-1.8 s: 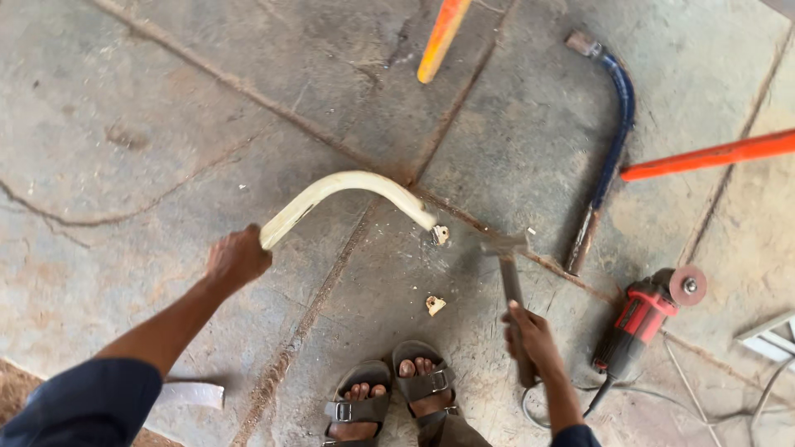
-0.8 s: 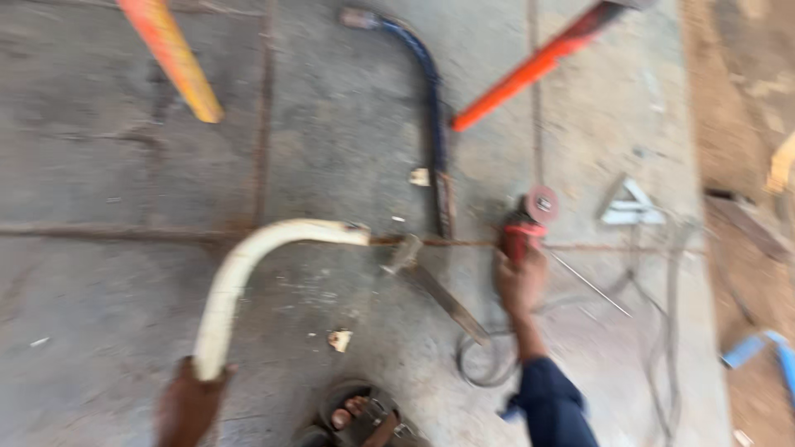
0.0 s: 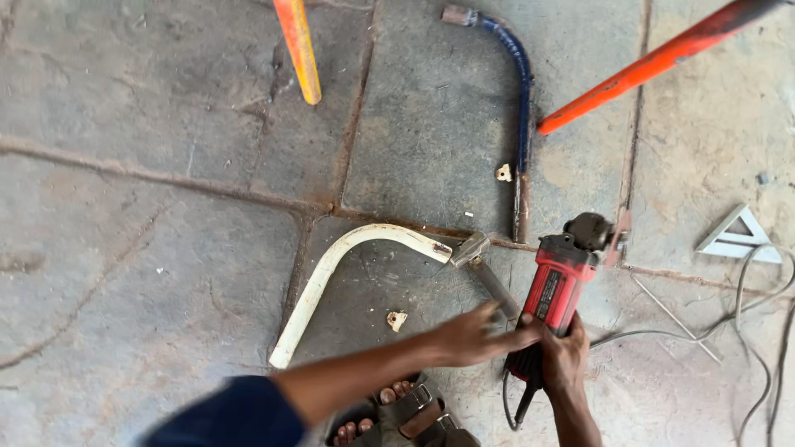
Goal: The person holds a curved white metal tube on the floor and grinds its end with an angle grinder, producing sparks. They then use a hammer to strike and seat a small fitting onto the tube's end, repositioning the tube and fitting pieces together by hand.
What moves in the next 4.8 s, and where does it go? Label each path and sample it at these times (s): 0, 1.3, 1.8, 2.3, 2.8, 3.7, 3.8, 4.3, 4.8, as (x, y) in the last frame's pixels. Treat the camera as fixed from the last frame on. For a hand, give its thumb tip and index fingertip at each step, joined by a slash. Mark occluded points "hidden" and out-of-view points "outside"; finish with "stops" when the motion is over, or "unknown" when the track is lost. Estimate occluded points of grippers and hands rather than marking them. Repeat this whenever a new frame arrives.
curved white metal tube: (342, 246) (355, 234) (216, 293) (51, 336) (252, 301) (307, 241) (315, 241) (321, 242) (327, 242)
curved blue metal tube: (525, 99) (525, 99) (518, 83) (434, 211) (341, 260) hidden hidden hidden hidden
red angle grinder: (555, 296) (596, 339) (589, 333) stops
left hand: (530, 339)/(496, 306) (342, 270)/(333, 248) (236, 344)/(209, 322) (116, 344)/(94, 350) (238, 295)/(280, 272) (318, 253)/(316, 240) (314, 256)/(314, 242) (300, 266)/(302, 261) (290, 279)/(291, 262)
right hand: (531, 321)/(544, 311) (606, 287)/(616, 303) (502, 184)/(516, 181) (477, 317)/(479, 305) (389, 358)/(397, 285) (399, 287)/(407, 263) (405, 293)/(412, 268) (409, 311)/(419, 281) (426, 330)/(430, 303)

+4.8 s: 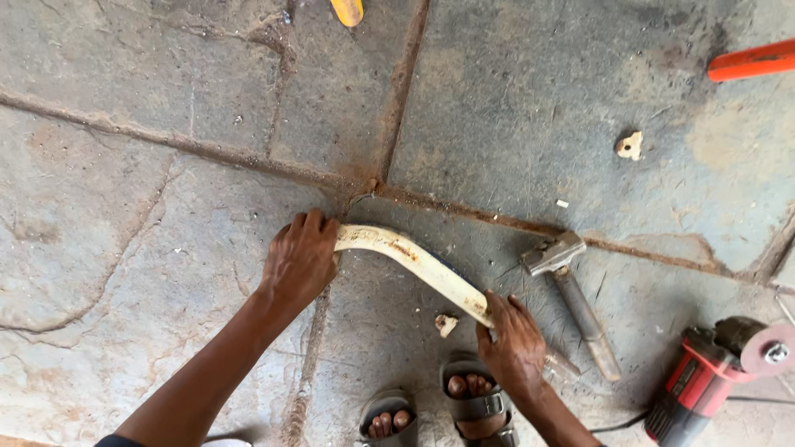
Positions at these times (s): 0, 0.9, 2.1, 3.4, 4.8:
curved white metal tube: (370, 237) (383, 245) (364, 233) (320, 242) (365, 201)
left hand: (328, 250)/(329, 230) (343, 259)/(340, 228) (329, 252)/(335, 231) (459, 346)/(466, 338) (389, 412)/(392, 402)
right hand: (482, 318)/(491, 290) (474, 328)/(486, 299) (484, 318)/(489, 290) (502, 297)/(508, 273) (496, 273)/(517, 252)

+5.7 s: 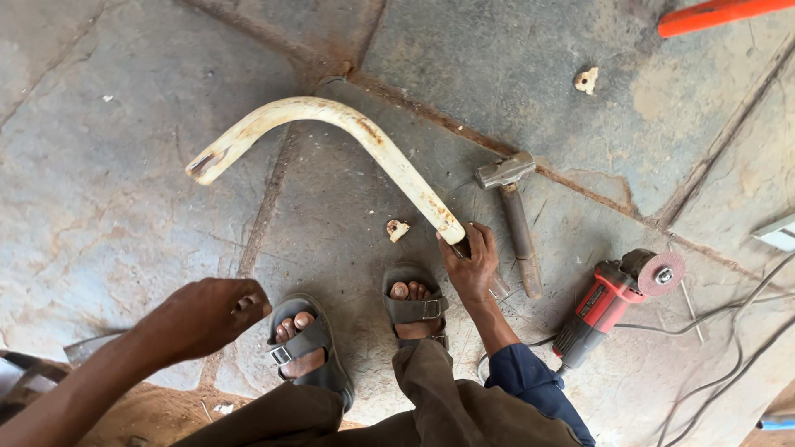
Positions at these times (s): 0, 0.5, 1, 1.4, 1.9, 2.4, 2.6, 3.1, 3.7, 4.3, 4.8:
curved white metal tube: (333, 113) (337, 117) (329, 96) (329, 96) (329, 96) (329, 96) (329, 96) (336, 123) (349, 124) (329, 103) (321, 100)
small white chalk piece: hidden hidden hidden hidden hidden (257, 89) (271, 122) (275, 166) (286, 168) (279, 162) (260, 162)
left hand: (267, 308)/(263, 307) (272, 301)/(266, 301) (131, 157)/(105, 117) (18, 75)/outside (116, 203)/(128, 200) (211, 221)/(202, 186) (254, 176)/(251, 172) (266, 186)/(271, 199) (288, 203)/(281, 191) (278, 192)/(282, 185) (268, 180)/(272, 179)
right hand: (440, 237)/(462, 223) (438, 241)/(458, 227) (486, 274)/(494, 259) (473, 248)/(474, 241) (316, 85)/(315, 66) (252, 82)/(260, 82) (266, 117)/(274, 117) (273, 161)/(280, 161) (283, 164)/(292, 162) (289, 166)/(278, 162) (270, 164)/(259, 156)

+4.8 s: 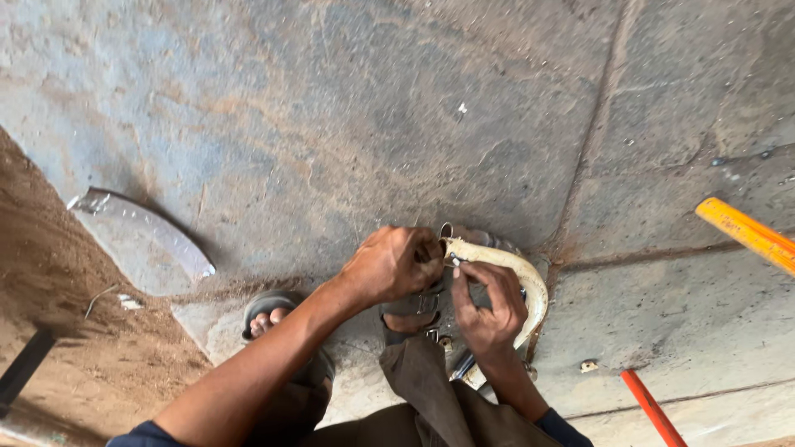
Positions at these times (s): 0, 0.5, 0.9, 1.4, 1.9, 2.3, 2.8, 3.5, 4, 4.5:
small white chalk piece: (456, 262) (458, 259) (455, 256) (450, 256) (445, 254) (443, 246) (435, 241) hidden hidden hidden
left hand: (437, 264)/(432, 254) (437, 264)/(434, 250) (437, 260)/(434, 248) (434, 258)/(430, 247) (428, 253)/(422, 242) (425, 245)/(417, 234) (418, 233)/(414, 222) (382, 182)/(388, 169) outside outside
right hand: (459, 271)/(466, 266) (459, 267)/(467, 264) (457, 263)/(462, 260) (452, 264)/(458, 262) (447, 264)/(453, 260) (445, 256)/(451, 253) (439, 249)/(445, 247) (422, 258)/(428, 255) (576, 168)/(583, 169) (611, 189)/(627, 188)

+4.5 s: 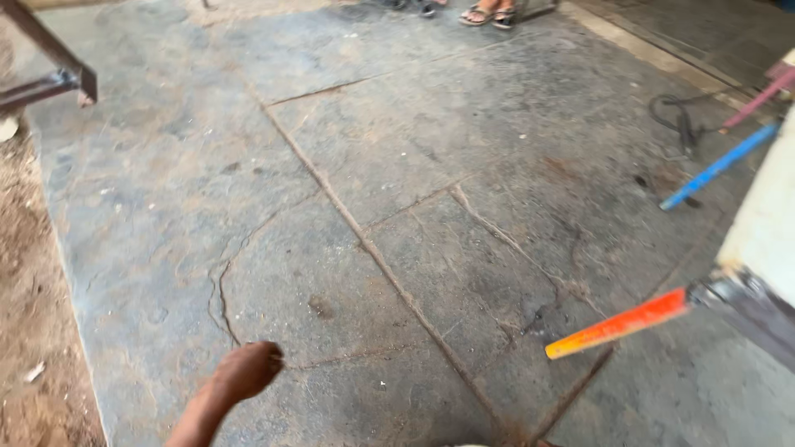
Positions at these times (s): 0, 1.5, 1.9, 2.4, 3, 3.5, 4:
left hand: (282, 362)/(278, 361) (384, 358)/(383, 359) (353, 357)/(352, 353) (348, 355)/(346, 353) (299, 349)/(291, 351) (354, 361)/(353, 360) (316, 361)/(311, 361)
right hand: (516, 394)/(525, 387) outside outside outside outside outside outside

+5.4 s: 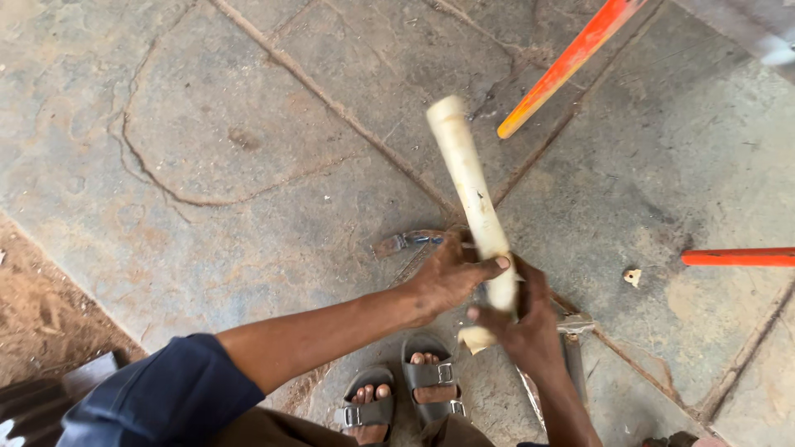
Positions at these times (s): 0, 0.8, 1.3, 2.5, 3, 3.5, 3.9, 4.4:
curved white metal tube: (478, 205) (440, 244) (438, 248) (430, 246) (425, 245) (433, 241) stops
left hand: (505, 266)/(484, 240) (359, 273)/(353, 255) (353, 278)/(344, 261) (352, 306)/(344, 289) (346, 290)/(340, 280) (368, 271)/(366, 250) (376, 270)/(375, 249) (371, 270)/(366, 252)
right hand: (482, 302)/(511, 259) (467, 264)/(478, 245) (479, 311)/(501, 290) (487, 292)/(501, 275) (487, 295)/(499, 280) (497, 288)/(504, 283) (545, 290)/(526, 297) (513, 304)/(517, 301)

